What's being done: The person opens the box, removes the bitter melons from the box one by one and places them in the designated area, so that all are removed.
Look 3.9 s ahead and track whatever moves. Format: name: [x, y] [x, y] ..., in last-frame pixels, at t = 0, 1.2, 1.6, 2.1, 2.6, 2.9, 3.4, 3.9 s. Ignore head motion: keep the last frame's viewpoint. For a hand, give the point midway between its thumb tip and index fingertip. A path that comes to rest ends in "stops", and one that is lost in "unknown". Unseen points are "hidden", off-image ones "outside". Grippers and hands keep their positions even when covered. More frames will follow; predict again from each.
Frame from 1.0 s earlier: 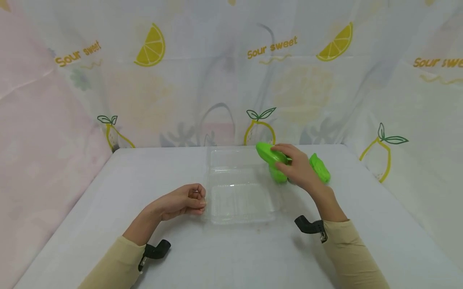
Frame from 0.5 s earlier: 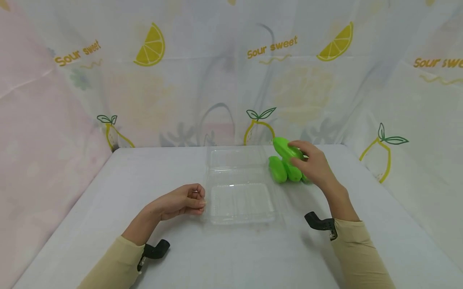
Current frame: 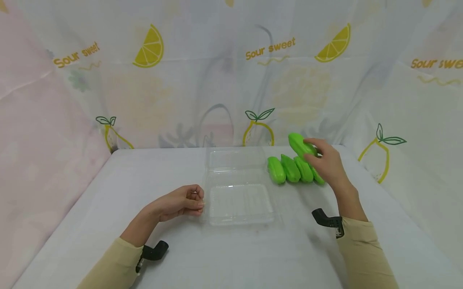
green bitter melon: [303, 148] [329, 158] [331, 162] [333, 165] [330, 169] stops
right hand: [302, 147] [326, 157] [329, 161] [331, 163] [329, 167] [329, 167] [330, 166] [333, 162]

